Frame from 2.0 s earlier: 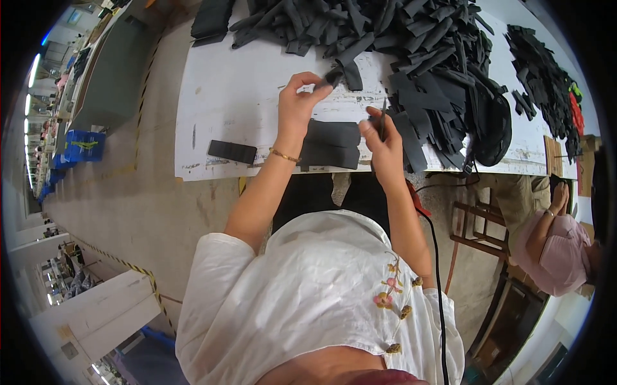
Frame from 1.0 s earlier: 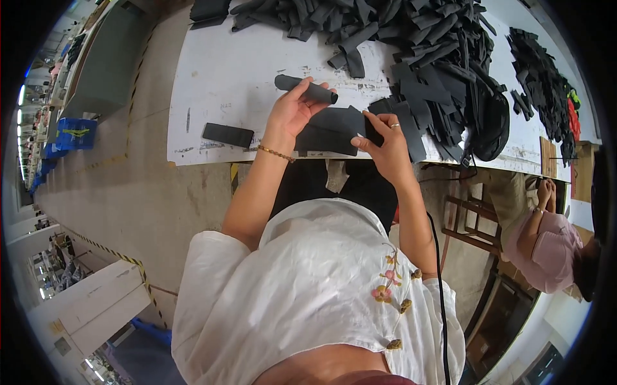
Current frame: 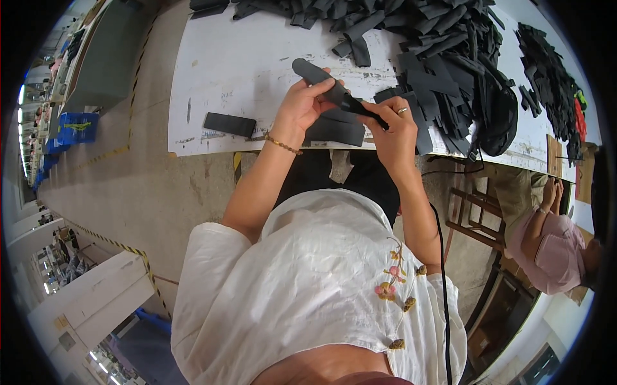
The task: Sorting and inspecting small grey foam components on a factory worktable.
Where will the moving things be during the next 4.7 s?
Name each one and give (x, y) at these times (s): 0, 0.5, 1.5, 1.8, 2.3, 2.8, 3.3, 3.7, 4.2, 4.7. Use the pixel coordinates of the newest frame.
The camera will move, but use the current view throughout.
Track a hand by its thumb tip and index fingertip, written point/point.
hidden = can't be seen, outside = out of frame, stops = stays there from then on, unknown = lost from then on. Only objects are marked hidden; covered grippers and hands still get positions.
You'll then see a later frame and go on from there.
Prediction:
grey fabric sleeve: (320, 80) (320, 81) (324, 77) (312, 75) (305, 80) (313, 79) stops
flat dark foam insert: (364, 111) (358, 104) (367, 104) (361, 125) (354, 112) (362, 105) hidden hidden hidden hidden
left hand: (329, 80)/(329, 72) (334, 83)/(331, 72) (351, 97)/(330, 69) (344, 80)/(356, 79) (332, 80)/(349, 80) (315, 63)/(331, 57) (326, 71)/(341, 67) (327, 73)/(343, 71) (330, 73)/(346, 71) (315, 63)/(334, 55)
right hand: (360, 122)/(365, 105) (368, 114)/(368, 102) (367, 113)/(370, 94) (357, 129)/(364, 110) (349, 121)/(355, 116) (362, 118)/(365, 113) (357, 112)/(360, 109) (358, 112)/(361, 109) (358, 111)/(360, 107) (357, 99)/(361, 101)

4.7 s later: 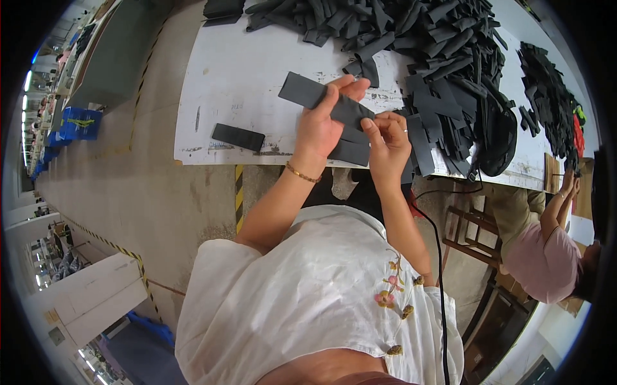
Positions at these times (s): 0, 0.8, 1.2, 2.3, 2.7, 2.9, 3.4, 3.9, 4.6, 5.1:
grey fabric sleeve: (326, 101) (327, 114) (348, 91) (344, 106) (342, 109) (343, 125) (353, 128) stops
grey fabric sleeve: (375, 46) (375, 46) (375, 46) (375, 46) (375, 46) (375, 46) (375, 46) (380, 37) (320, 89) (325, 95)
flat dark foam insert: hidden hidden hidden hidden hidden hidden (397, 145) (395, 133) (386, 143) (416, 141)
left hand: (330, 83)/(348, 76) (294, 84)/(304, 80) (299, 96)/(303, 95) (347, 123)/(349, 131) (314, 86)/(318, 90) (316, 107)/(314, 107) (343, 60)/(338, 61) (372, 42)/(366, 39) (315, 85)/(327, 82) (328, 93)/(332, 89)
right hand: (367, 120)/(371, 122) (361, 131)/(366, 126) (377, 130)/(373, 108) (365, 127)/(358, 125) (372, 117)/(370, 112) (375, 126)/(376, 116) (401, 145)/(410, 141) (398, 150)/(405, 143) (388, 165)/(390, 149) (411, 158)/(411, 154)

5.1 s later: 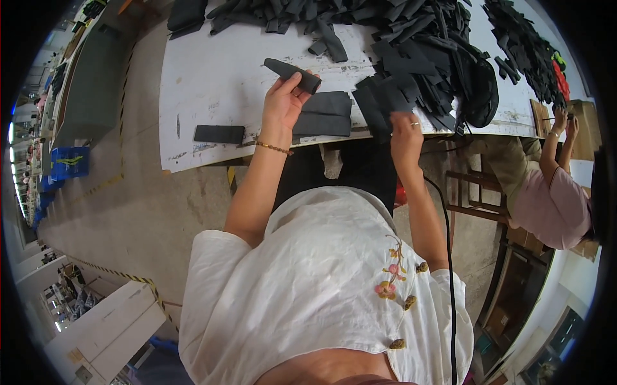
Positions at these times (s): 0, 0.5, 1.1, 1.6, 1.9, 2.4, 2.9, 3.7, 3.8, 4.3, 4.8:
grey fabric sleeve: (293, 75) (318, 72) (371, 61) (361, 66) (378, 67) (400, 81) (397, 67) (305, 66) (298, 63) (302, 55) (304, 59)
flat dark foam insert: (393, 104) (388, 107) (386, 91) (395, 97) (405, 99) (419, 104) (410, 107) (345, 88) (343, 92) (352, 77) hidden
left hand: (296, 74)/(300, 70) (327, 88)/(332, 78) (383, 86)/(384, 79) (351, 61)/(355, 64) (375, 69)/(379, 72) (391, 79)/(394, 79) (414, 81)/(419, 80) (338, 63)/(355, 61) (329, 61)/(347, 59) (304, 41)/(316, 34) (318, 52)/(332, 46)
right hand: (393, 121)/(392, 117) (382, 100)/(383, 106) (383, 111)/(387, 105) (404, 114)/(408, 96) (413, 114)/(417, 100) (425, 117)/(428, 103) (402, 115)/(421, 94) (348, 95)/(349, 87) (344, 97)/(345, 87) (356, 87)/(359, 83) (349, 86)/(352, 81)

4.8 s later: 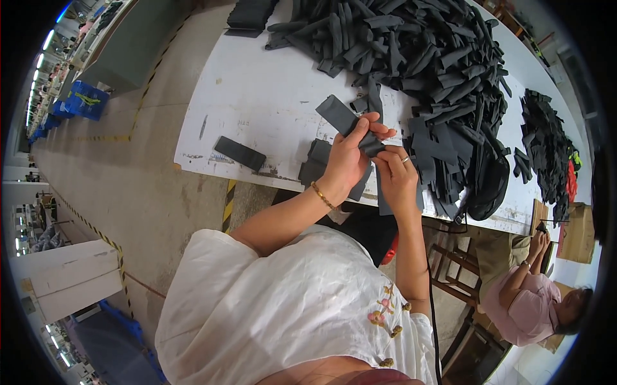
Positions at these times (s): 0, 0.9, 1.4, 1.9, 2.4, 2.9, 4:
grey fabric sleeve: (349, 124) (358, 134) (362, 140) (360, 143) (360, 139) (358, 144) (347, 139)
left hand: (362, 118)/(376, 117) (340, 115)/(347, 112) (339, 115)/(347, 115) (337, 115)/(350, 115) (330, 112)/(340, 113) (333, 112)/(342, 114) (337, 112)/(351, 122)
right hand: (377, 159)/(381, 156) (381, 167)/(387, 164) (384, 172)/(391, 170) (386, 172)/(391, 168) (379, 152)/(384, 156) (392, 152)/(388, 152) (370, 161)/(372, 167)

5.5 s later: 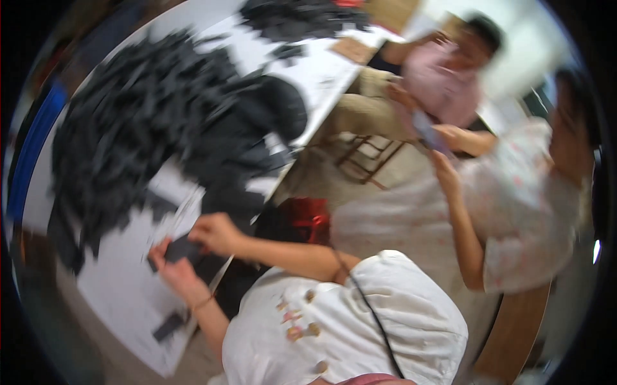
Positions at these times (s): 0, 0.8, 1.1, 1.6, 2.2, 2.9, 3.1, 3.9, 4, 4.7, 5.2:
grey fabric sleeve: (179, 249) (173, 258) (171, 280) (178, 268) stops
grey fabric sleeve: (156, 202) (156, 202) (156, 202) (156, 203) (147, 218) (158, 233) (162, 232) (151, 233) (148, 245) (151, 249) (157, 246)
flat dark foam insert: hidden hidden hidden (226, 195) (220, 195) (195, 225) (191, 226) (192, 227) (193, 235) (198, 240) (198, 234)
left hand: (152, 248)/(158, 247) (151, 243)/(150, 236) (147, 269)/(144, 263) (151, 199)/(156, 206) (150, 215)/(152, 213) (158, 221)/(162, 219) (162, 222)/(166, 217) (172, 226)/(165, 217) (168, 225)/(167, 215) (161, 229)/(176, 220) (167, 228)/(179, 224)
right hand: (192, 237)/(194, 239) (207, 213)/(208, 215) (200, 229)/(204, 228) (230, 208)/(232, 204) (221, 206)/(228, 201) (202, 232)/(193, 219) (198, 228)/(190, 221) (197, 234)/(182, 215) (193, 242)/(180, 224) (198, 244)/(194, 235) (205, 239)/(200, 234)

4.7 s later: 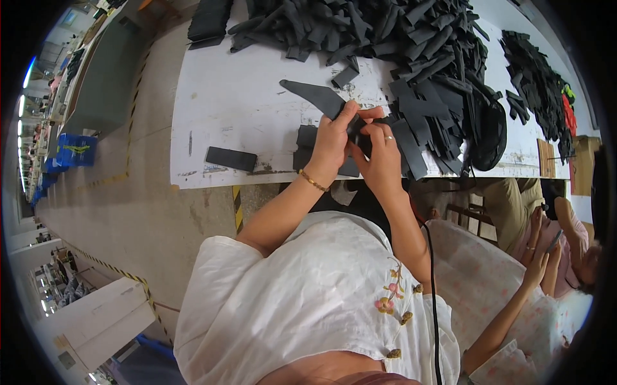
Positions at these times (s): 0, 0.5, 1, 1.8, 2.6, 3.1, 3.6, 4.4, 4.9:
grey fabric sleeve: (320, 99) (325, 103) (336, 96) (333, 104) (341, 95) (341, 110) (328, 140) (339, 142) (339, 142)
grey fabric sleeve: (347, 74) (347, 74) (347, 74) (347, 74) (347, 74) (347, 74) (347, 74) (349, 68) (339, 84)
flat dark foam insert: hidden hidden hidden hidden hidden hidden (379, 125) (375, 133) (377, 164)
left hand: (350, 98)/(366, 107) (356, 103)/(368, 113) (348, 83)/(363, 85) (336, 92)/(355, 91) (314, 87)/(332, 91) (323, 102)/(326, 106) (306, 124)/(300, 124) (348, 71)/(343, 74) (330, 82)/(341, 89)
right hand: (358, 142)/(367, 134) (365, 146)/(369, 138) (377, 132)/(381, 130) (368, 138)/(375, 135) (371, 128)/(378, 125) (375, 124)/(369, 122) (357, 136)/(361, 136) (385, 151)/(390, 137) (384, 181)/(385, 167)

